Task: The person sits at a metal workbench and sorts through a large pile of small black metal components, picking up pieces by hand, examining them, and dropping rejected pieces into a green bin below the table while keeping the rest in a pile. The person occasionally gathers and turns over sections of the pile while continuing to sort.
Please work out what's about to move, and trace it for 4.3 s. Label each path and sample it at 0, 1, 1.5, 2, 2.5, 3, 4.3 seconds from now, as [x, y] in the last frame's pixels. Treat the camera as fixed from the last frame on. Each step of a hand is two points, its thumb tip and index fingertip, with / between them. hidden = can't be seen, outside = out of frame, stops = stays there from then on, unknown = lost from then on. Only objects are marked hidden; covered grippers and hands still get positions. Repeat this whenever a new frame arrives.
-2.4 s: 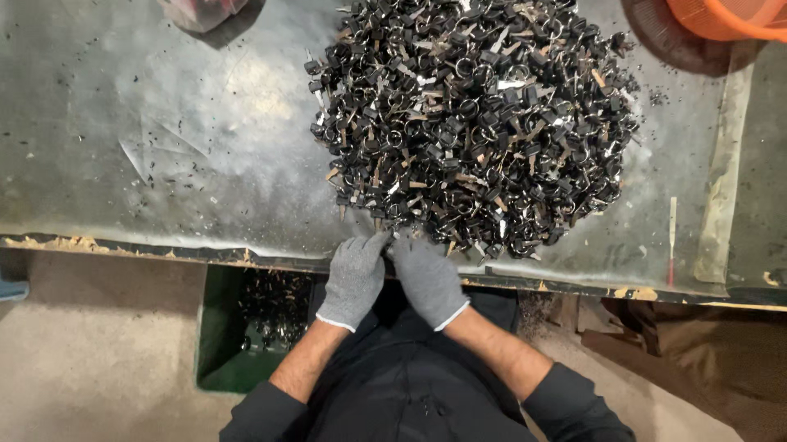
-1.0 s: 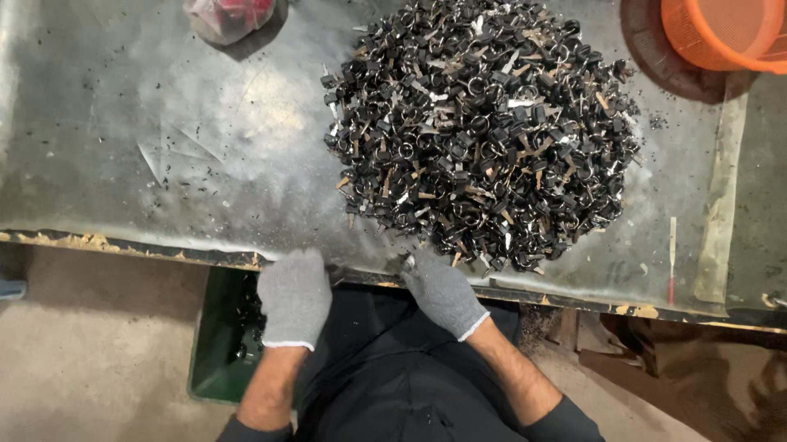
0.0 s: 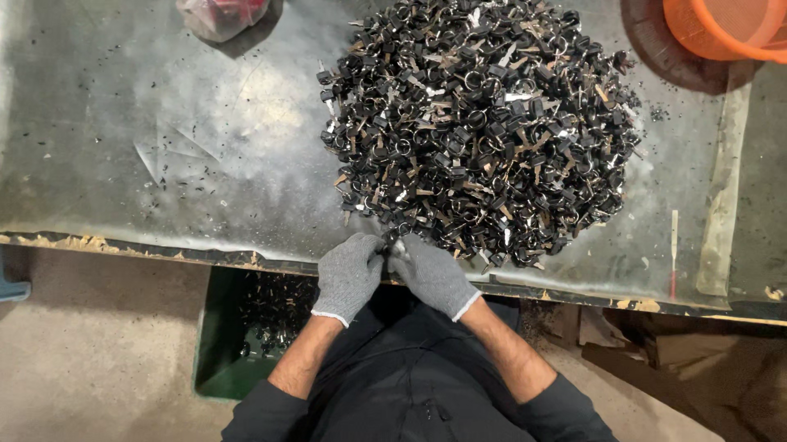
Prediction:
small silver metal tool: [398, 247] [397, 249] [403, 245] [391, 248] [389, 277] [394, 246] [406, 251]
left hand: [379, 257]/[380, 244] [378, 259]/[381, 249] [378, 259]/[375, 252] [381, 261]/[374, 262] [380, 251]/[391, 234] [375, 249]/[379, 235] [379, 252]/[373, 236]
right hand: [392, 262]/[404, 247] [402, 259]/[411, 255] [398, 264]/[410, 253] [398, 263]/[399, 255] [392, 294]/[397, 277] [391, 262]/[407, 251] [397, 260]/[406, 258]

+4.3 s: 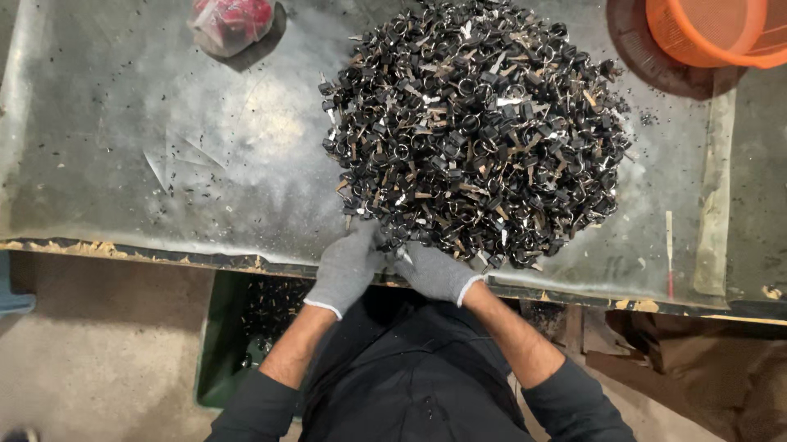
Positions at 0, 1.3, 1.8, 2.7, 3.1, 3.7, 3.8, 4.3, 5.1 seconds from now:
black-headed keys on a ring: [389, 252] [387, 249] [388, 250] [388, 251] [343, 271] hidden hidden hidden hidden
black-headed keys on a ring: hidden hidden hidden hidden hidden [405, 250] [397, 249] [390, 242] [391, 249]
left hand: [380, 258]/[374, 241] [373, 261]/[384, 239] [378, 259]/[368, 256] [379, 270]/[376, 262] [326, 278]/[325, 280] [391, 254]/[393, 239] [383, 259]/[382, 233] [393, 253]/[387, 236] [382, 258]/[386, 247]
right hand: [397, 265]/[406, 264] [396, 264]/[404, 252] [401, 268]/[411, 256] [401, 271]/[408, 258] [398, 268]/[408, 250] [416, 277]/[427, 261] [409, 283]/[418, 273] [401, 281]/[406, 267] [404, 263]/[412, 254]

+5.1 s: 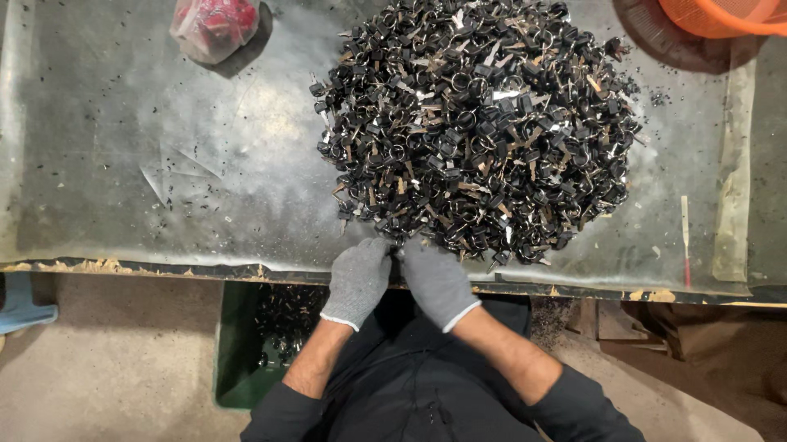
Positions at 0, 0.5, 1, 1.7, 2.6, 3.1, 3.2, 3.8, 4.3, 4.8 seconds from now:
right hand: [409, 262]/[416, 252] [423, 262]/[422, 242] [413, 262]/[420, 249] [413, 255]/[418, 247] [407, 253]/[420, 246] [404, 259]/[415, 244] [405, 257]/[417, 245] [420, 249]/[422, 240] [407, 255]/[419, 247] [407, 254]/[421, 248]

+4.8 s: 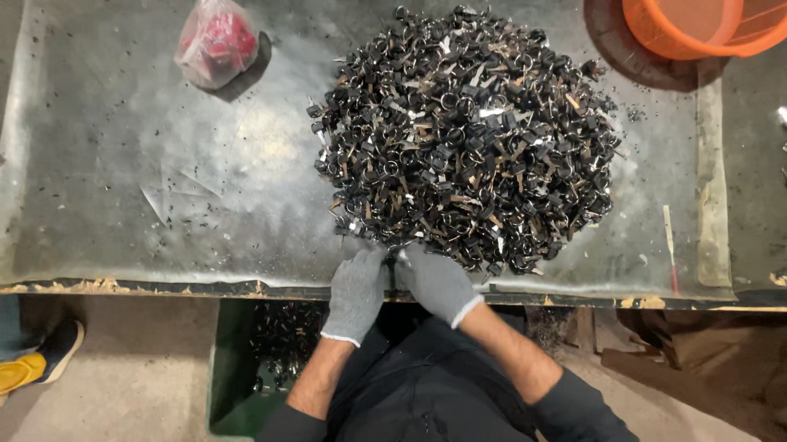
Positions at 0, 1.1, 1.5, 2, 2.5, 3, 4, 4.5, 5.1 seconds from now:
small silver metal tool: [402, 255] [393, 268] [404, 264] [414, 277] [414, 265] [407, 262] [401, 256] stops
black-headed keys on a ring: [391, 257] [383, 263] [393, 266] [408, 265] [396, 256] [396, 259] [393, 255] [393, 258] [390, 263]
left hand: [378, 267]/[382, 247] [382, 273]/[377, 275] [394, 289]/[382, 281] [400, 264]/[409, 240] [385, 268]/[386, 254] [383, 271]/[387, 261] [384, 269]/[385, 257] [380, 274]/[385, 252] [382, 274]/[379, 259]
right hand: [402, 269]/[416, 263] [392, 278]/[402, 271] [405, 278]/[417, 251] [412, 293]/[424, 274] [407, 276]/[410, 266] [405, 274]/[414, 261] [403, 267]/[414, 263] [405, 276]/[412, 264] [399, 272]/[408, 263]

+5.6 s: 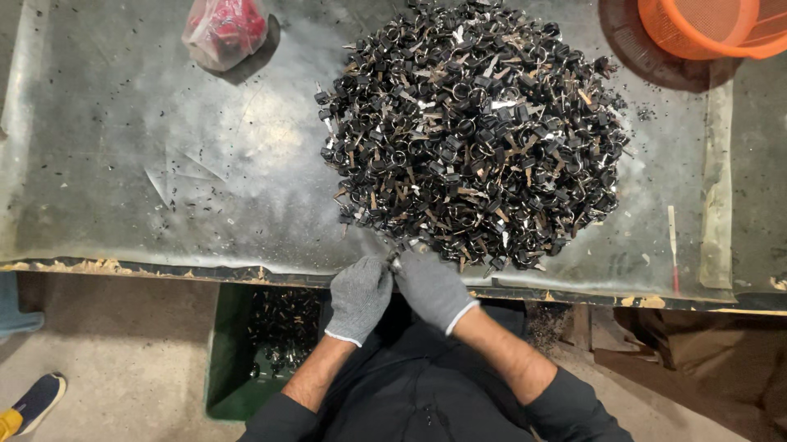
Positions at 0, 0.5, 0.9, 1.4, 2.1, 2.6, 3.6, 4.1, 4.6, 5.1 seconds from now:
small silver metal tool: [396, 263] [407, 259] [406, 258] [413, 250] [408, 259] [421, 247] [407, 266] hidden hidden hidden
black-headed keys on a ring: [391, 258] [365, 257] hidden hidden hidden hidden hidden hidden hidden hidden
black-headed keys on a ring: hidden hidden [358, 215] [397, 242] [399, 240] [417, 260] [397, 255] [393, 253] stops
left hand: [389, 273]/[384, 272] [348, 271]/[340, 276] [345, 223]/[339, 214] [388, 263]/[384, 256] [389, 228]/[385, 210] [406, 259]/[405, 255] [388, 263]/[380, 251] [382, 262]/[384, 256] stops
right hand: [403, 275]/[410, 267] [406, 272]/[415, 252] [402, 271]/[414, 254] [415, 271]/[421, 256] [407, 272]/[411, 251] [420, 268]/[422, 246] [402, 281]/[416, 266] [398, 265]/[411, 263] [417, 263]/[419, 254] [407, 261]/[410, 257]

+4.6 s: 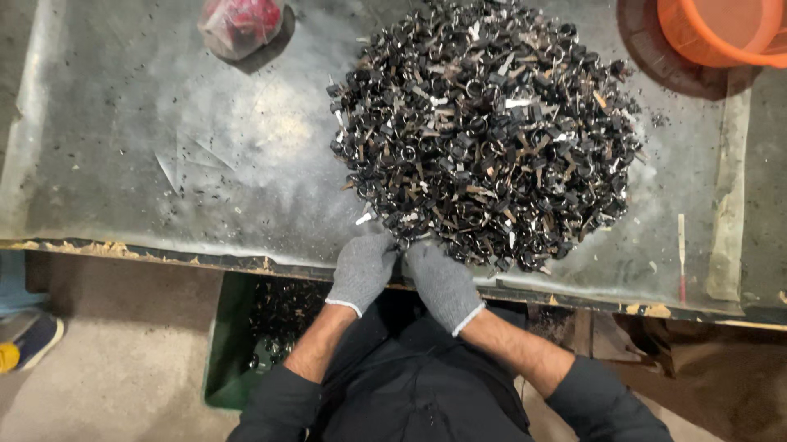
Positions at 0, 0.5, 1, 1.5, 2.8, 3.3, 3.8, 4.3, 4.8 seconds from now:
left hand: [390, 254]/[390, 249] [385, 254]/[389, 249] [392, 250]/[388, 228] [390, 253]/[391, 247] [392, 270]/[382, 267] [393, 264]/[386, 265] [392, 261]/[383, 263] [393, 262]/[386, 265] [385, 257]/[389, 250]
right hand: [422, 261]/[424, 251] [413, 258]/[416, 254] [410, 261]/[420, 252] [411, 256]/[417, 251] [419, 269]/[424, 265] [418, 259]/[423, 250] [410, 265]/[423, 254] [420, 255]/[431, 231] [414, 261]/[418, 253]

